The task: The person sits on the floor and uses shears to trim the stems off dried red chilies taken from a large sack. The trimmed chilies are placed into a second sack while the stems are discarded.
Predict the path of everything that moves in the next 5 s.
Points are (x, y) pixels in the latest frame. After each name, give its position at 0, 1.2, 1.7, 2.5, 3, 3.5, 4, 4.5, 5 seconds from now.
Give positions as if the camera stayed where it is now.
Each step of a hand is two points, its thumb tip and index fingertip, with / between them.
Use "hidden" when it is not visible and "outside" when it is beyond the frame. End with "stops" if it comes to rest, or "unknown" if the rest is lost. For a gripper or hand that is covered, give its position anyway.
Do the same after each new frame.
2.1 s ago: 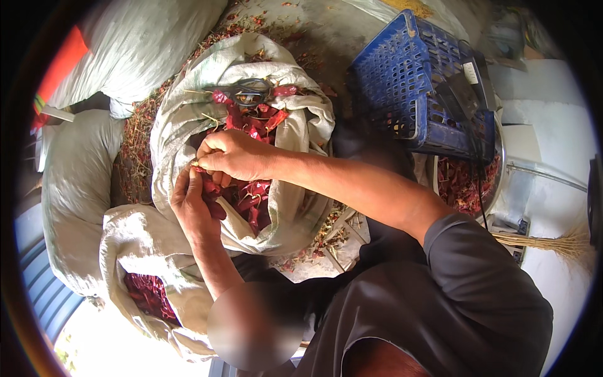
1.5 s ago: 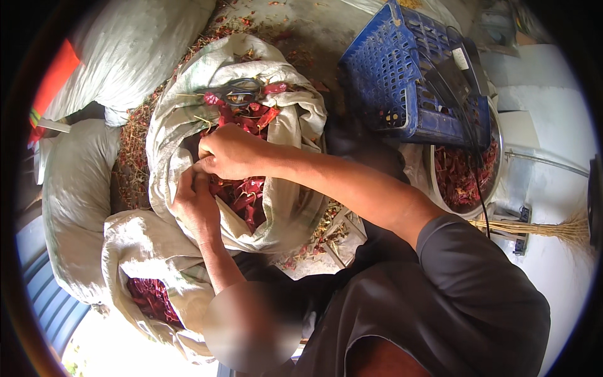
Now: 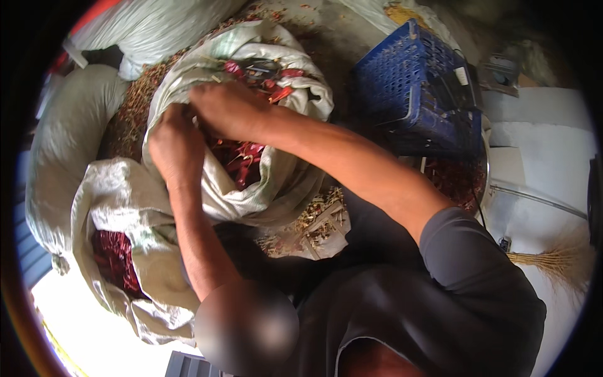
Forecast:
handful of dried red chilies: hidden hidden hidden (220, 116) (204, 90) (204, 111) (201, 109) hidden hidden
left hand: (185, 111)/(186, 114) (189, 251)/(182, 244) (217, 147)/(210, 131) (224, 131)/(220, 111) (193, 97)/(198, 89) (195, 104)/(203, 102) (205, 108)/(208, 103) (211, 120)/(215, 119) (220, 126)/(219, 119)
right hand: (197, 114)/(204, 103) (225, 58)/(225, 52) (221, 59)/(217, 54) (251, 48)/(251, 44) (218, 100)/(233, 88) (198, 99)/(222, 99) (205, 97)/(224, 98) (237, 23)/(228, 43) (233, 82)/(243, 84)

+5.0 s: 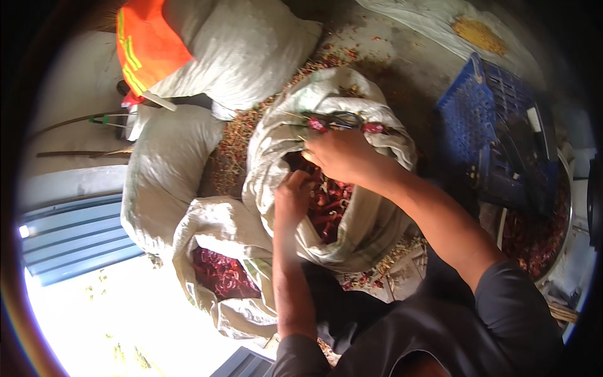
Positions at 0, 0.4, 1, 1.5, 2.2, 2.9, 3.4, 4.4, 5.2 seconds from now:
handful of dried red chilies: hidden (294, 160) (292, 170) (298, 177) hidden hidden hidden hidden hidden
left hand: (310, 185)/(308, 179) (291, 162)/(305, 163) (301, 173)/(302, 160) (305, 175)/(307, 176) (345, 181)/(339, 179) (347, 187)/(346, 176) (322, 171)/(317, 165) (288, 172)/(287, 169) (302, 175)/(299, 183)
right hand: (312, 156)/(323, 156) (300, 152)/(302, 149) (290, 175)/(311, 167) (294, 171)/(309, 169) (291, 134)/(292, 140) (297, 149)/(309, 152) (307, 159)/(324, 155) (298, 164)/(303, 160) (297, 138)/(298, 142)

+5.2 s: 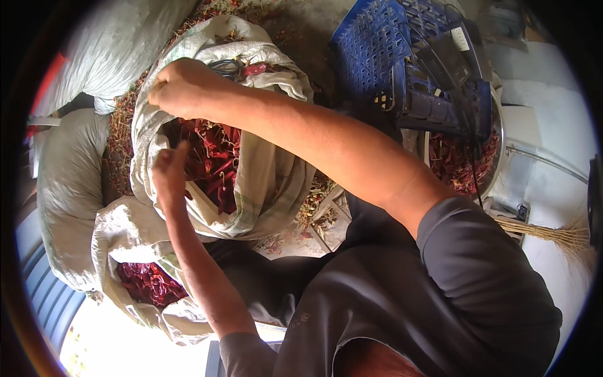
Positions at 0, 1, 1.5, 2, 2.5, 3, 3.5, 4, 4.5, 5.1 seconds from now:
handful of dried red chilies: hidden (159, 176) (152, 165) (151, 173) (152, 185) hidden hidden hidden hidden hidden
left hand: (179, 148)/(178, 157) (157, 160)/(150, 147) (157, 154)/(157, 145) (149, 158)/(153, 144) (135, 158)/(136, 152) (173, 158)/(173, 165) (184, 176)/(182, 168) (193, 177)/(192, 166) (181, 162)/(178, 151) (171, 159)/(173, 161)
right hand: (156, 107)/(160, 111) (159, 156)/(172, 144) (160, 145)/(175, 137) (151, 149)/(168, 147) (144, 158)/(162, 156) (122, 114)/(137, 118) (146, 92)/(146, 97) (142, 104)/(145, 107) (157, 111)/(162, 112) (158, 124)/(163, 123)

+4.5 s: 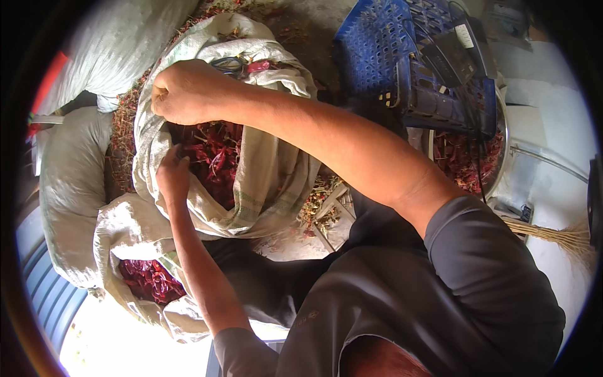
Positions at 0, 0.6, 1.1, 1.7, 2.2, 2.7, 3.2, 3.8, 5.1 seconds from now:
handful of dried red chilies: hidden (174, 169) (207, 210) (219, 232) (215, 262) (141, 288) hidden hidden hidden
left hand: (185, 159)/(182, 148) (174, 156)/(177, 157) (206, 197)/(208, 196) (224, 230)/(212, 223) (202, 260)/(202, 250) (145, 276)/(134, 273) (198, 209)/(190, 209) (184, 201)/(165, 199) (192, 120)/(188, 116)
right hand: (161, 107)/(166, 108) (162, 120)/(167, 119) (194, 203)/(203, 185) (218, 230)/(228, 215) (185, 229)/(209, 238) (235, 219)/(228, 202) (249, 219)/(241, 213) (241, 89)/(245, 75) (215, 95)/(218, 90)

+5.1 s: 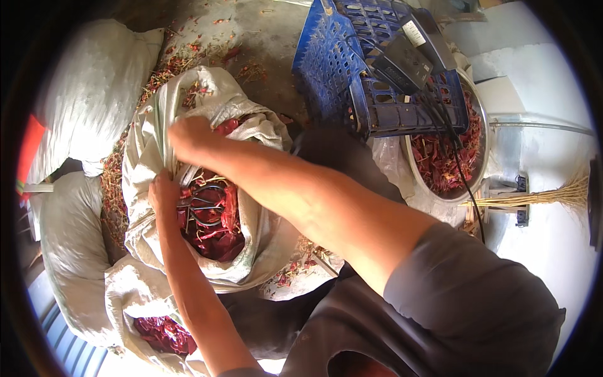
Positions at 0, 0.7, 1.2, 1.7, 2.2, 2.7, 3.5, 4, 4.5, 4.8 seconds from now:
large white woven sack of chilies: (209, 181) (195, 189) (202, 191) (210, 189) (210, 183) stops
handful of dried red chilies: hidden hidden hidden hidden (147, 200) (135, 228) (140, 234) (137, 258) (146, 257) (150, 241)
left hand: (174, 179)/(170, 175) (122, 256)/(118, 245) (100, 210)/(94, 203) (206, 217)/(202, 203) (145, 210)/(146, 191) (129, 236)/(126, 235) (143, 228)/(143, 220) (127, 255)/(133, 240) (142, 238)/(143, 238) (151, 234)/(152, 229)
right hand: (189, 153)/(191, 148) (212, 189)/(211, 185) (174, 152)/(182, 137) (182, 140)/(182, 131) (160, 212)/(169, 194) (152, 244)/(147, 216) (136, 229)/(149, 222) (126, 186)/(143, 192) (206, 206)/(205, 201) (165, 247)/(166, 234)

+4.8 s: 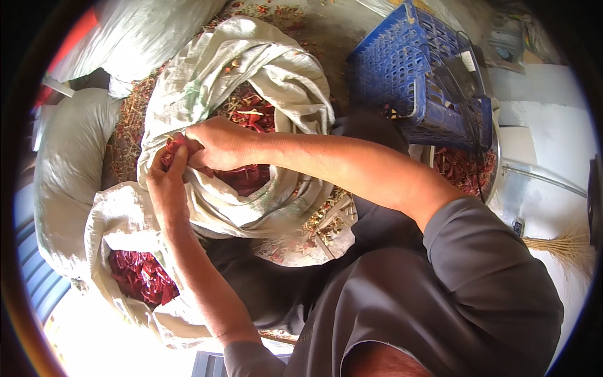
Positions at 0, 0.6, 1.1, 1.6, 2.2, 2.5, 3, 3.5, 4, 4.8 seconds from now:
handful of dried red chilies: (175, 154) (178, 159) (152, 183) (150, 183) (153, 200) (166, 188) (160, 169) (162, 172) (161, 169) hidden
single dried red chili: hidden hidden hidden hidden (209, 137) (197, 149) (168, 152) (165, 165) (161, 153) hidden
left hand: (180, 148)/(181, 144) (188, 150)/(185, 146) (148, 169)/(148, 161) (154, 166)/(146, 158) (154, 172)/(156, 172) (173, 161)/(176, 159) (166, 157)/(166, 151) (178, 163)/(171, 158) (163, 150)/(162, 147) (199, 216)/(199, 214)
right hand: (191, 164)/(197, 152) (168, 144)/(191, 133) (158, 83)/(178, 98) (213, 139)/(211, 137) (225, 132)/(223, 128) (206, 150)/(210, 143) (175, 166)/(188, 149) (162, 157)/(187, 148) (156, 131)/(178, 142) (246, 151)/(235, 141)

